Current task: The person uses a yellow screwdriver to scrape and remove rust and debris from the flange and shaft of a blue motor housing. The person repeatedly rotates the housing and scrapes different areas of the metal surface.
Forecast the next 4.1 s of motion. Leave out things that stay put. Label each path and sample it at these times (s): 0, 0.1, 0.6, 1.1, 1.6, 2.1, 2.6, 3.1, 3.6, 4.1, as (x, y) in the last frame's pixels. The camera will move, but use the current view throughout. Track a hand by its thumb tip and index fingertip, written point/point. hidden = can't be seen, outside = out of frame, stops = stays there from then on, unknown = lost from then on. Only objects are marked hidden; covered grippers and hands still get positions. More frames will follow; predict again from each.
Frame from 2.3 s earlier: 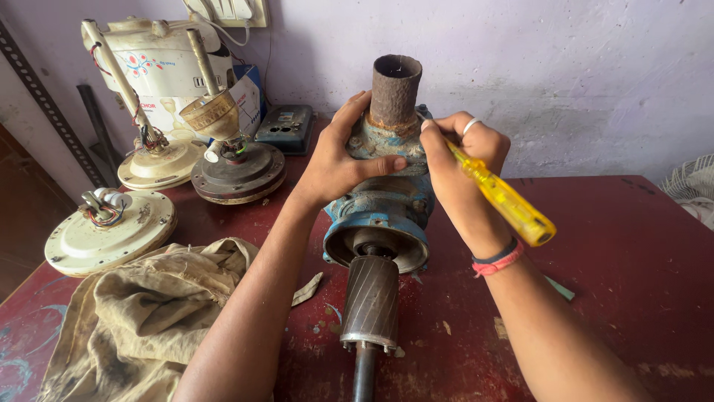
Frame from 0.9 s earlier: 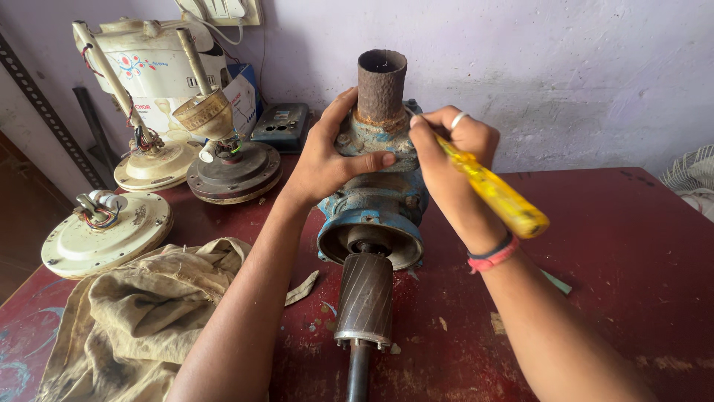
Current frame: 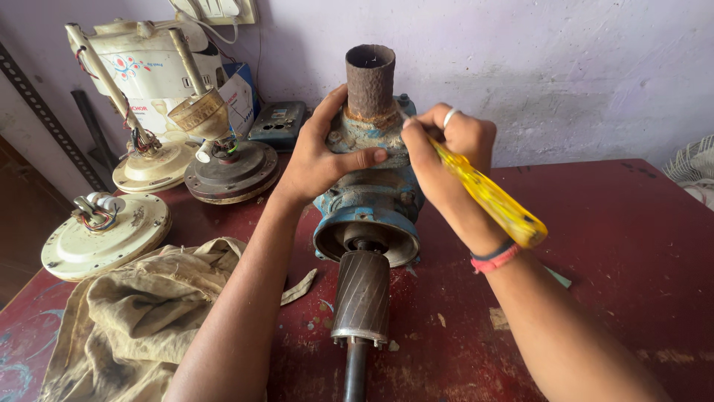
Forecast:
yellow screwdriver: (473, 181) (469, 190) (456, 190) (464, 193) (479, 184) (489, 180) (487, 172) (471, 189) (459, 189) (458, 184)
right hand: (410, 117)/(410, 126) (411, 123)/(414, 134) (404, 121)/(407, 130) (407, 122)/(409, 131) (414, 121)/(414, 148) (416, 126)/(414, 147) (408, 121)/(417, 127) (416, 135)/(412, 126) (406, 138)/(406, 134) (406, 129)/(407, 124)

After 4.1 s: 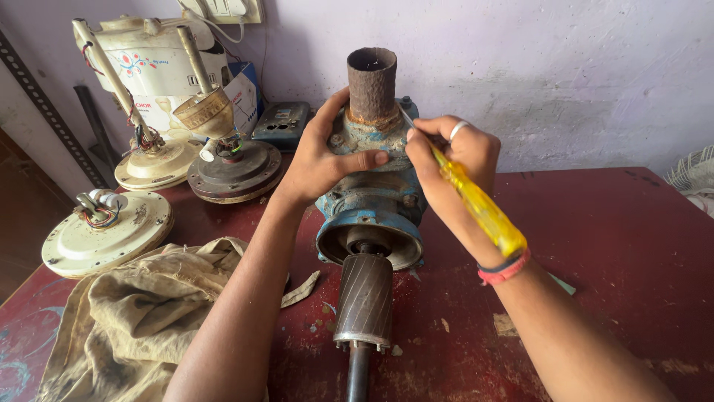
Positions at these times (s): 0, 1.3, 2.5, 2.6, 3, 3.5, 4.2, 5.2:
yellow screwdriver: (465, 186) (492, 169) (500, 170) (514, 144) (496, 100) (498, 88) (483, 86) (503, 76)
right hand: (413, 130)/(414, 125) (417, 127)/(416, 128) (425, 134)/(419, 139) (436, 123)/(431, 135) (435, 102)/(436, 122) (442, 91)/(442, 121) (430, 97)/(429, 126) (441, 91)/(436, 118)

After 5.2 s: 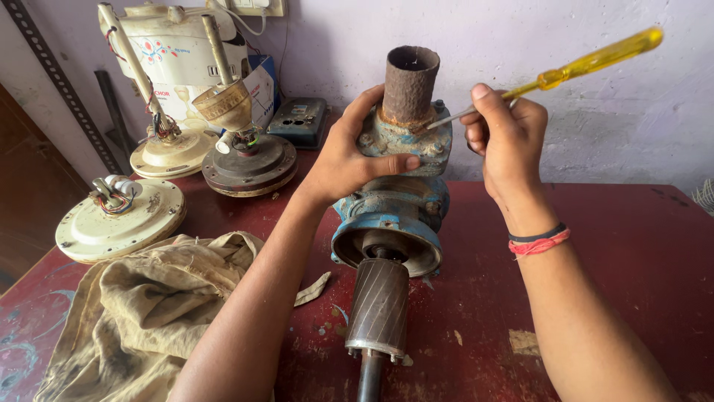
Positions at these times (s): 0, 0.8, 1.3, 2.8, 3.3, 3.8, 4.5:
yellow screwdriver: (547, 80) (560, 85) (552, 148) (556, 148) (540, 158) (548, 152) (569, 157)
left hand: (416, 166)/(393, 86) (420, 169)/(396, 87) (422, 174)/(398, 86) (424, 172)/(396, 85) (423, 168)/(397, 85) (422, 169)/(396, 84) (409, 162)/(388, 139)
right hand: (478, 93)/(468, 121) (491, 92)/(482, 115) (460, 126)/(460, 150) (461, 122)/(458, 149) (451, 131)/(461, 161) (462, 124)/(454, 149) (479, 119)/(466, 153)

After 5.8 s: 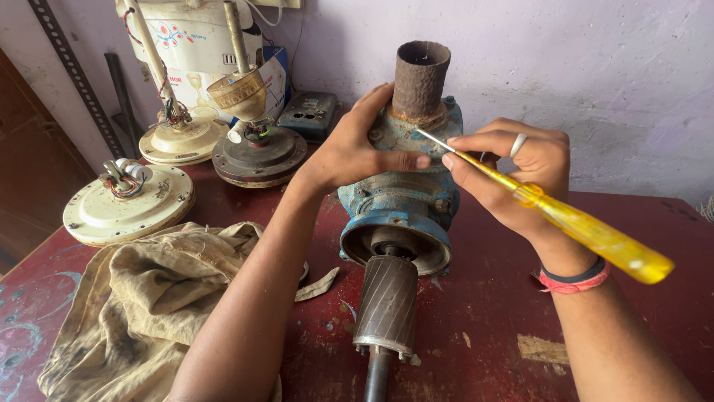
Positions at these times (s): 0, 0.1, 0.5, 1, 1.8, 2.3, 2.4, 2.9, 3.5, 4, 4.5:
yellow screwdriver: (540, 201) (543, 197) (555, 186) (541, 204) (554, 194) (565, 181) (565, 183) (565, 189) (558, 195) (543, 224) (513, 219)
left hand: (426, 170)/(393, 81) (426, 176)/(399, 81) (437, 175)/(413, 82) (439, 175)/(411, 79) (443, 177)/(418, 80) (444, 175)/(418, 79) (443, 175)/(419, 79) (444, 177)/(421, 82) (444, 176)/(421, 81) (443, 176)/(420, 81) (440, 170)/(417, 77)
right hand: (452, 155)/(453, 148) (454, 152)/(456, 147) (457, 147)/(460, 147) (453, 148)/(463, 154) (463, 140)/(474, 156) (471, 134)/(474, 157) (467, 135)/(470, 154) (472, 137)/(478, 162) (465, 141)/(476, 165) (466, 145)/(486, 169) (442, 148)/(452, 153)

